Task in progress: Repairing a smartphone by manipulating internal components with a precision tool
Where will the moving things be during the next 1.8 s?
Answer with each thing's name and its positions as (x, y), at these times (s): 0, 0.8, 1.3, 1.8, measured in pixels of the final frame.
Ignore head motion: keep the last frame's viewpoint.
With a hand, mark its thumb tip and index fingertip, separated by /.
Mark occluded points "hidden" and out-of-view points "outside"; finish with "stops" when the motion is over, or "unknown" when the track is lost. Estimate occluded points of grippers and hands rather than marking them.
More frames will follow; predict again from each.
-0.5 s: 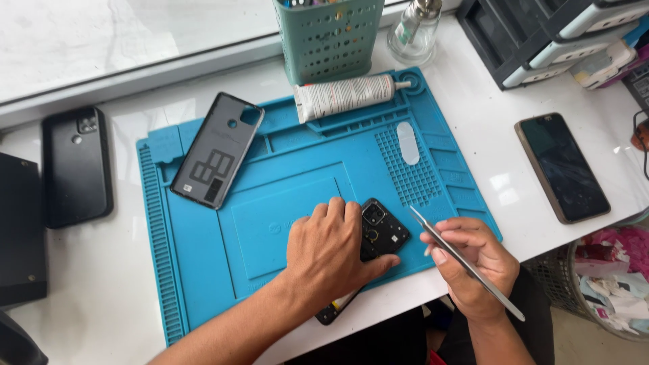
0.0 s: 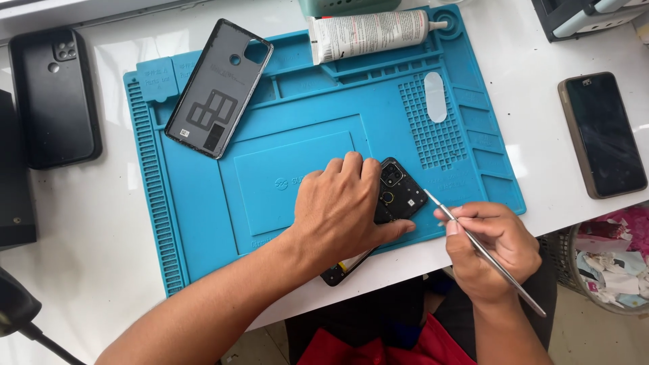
thin metal precision tool: (484, 252) (460, 243) (455, 242) (444, 243)
left hand: (415, 229)/(365, 182) (417, 233)/(359, 193) (417, 233)/(359, 200) (422, 226)/(362, 201)
right hand: (450, 221)/(459, 225) (425, 220)/(434, 222) (420, 223)/(430, 223) (412, 216)/(418, 222)

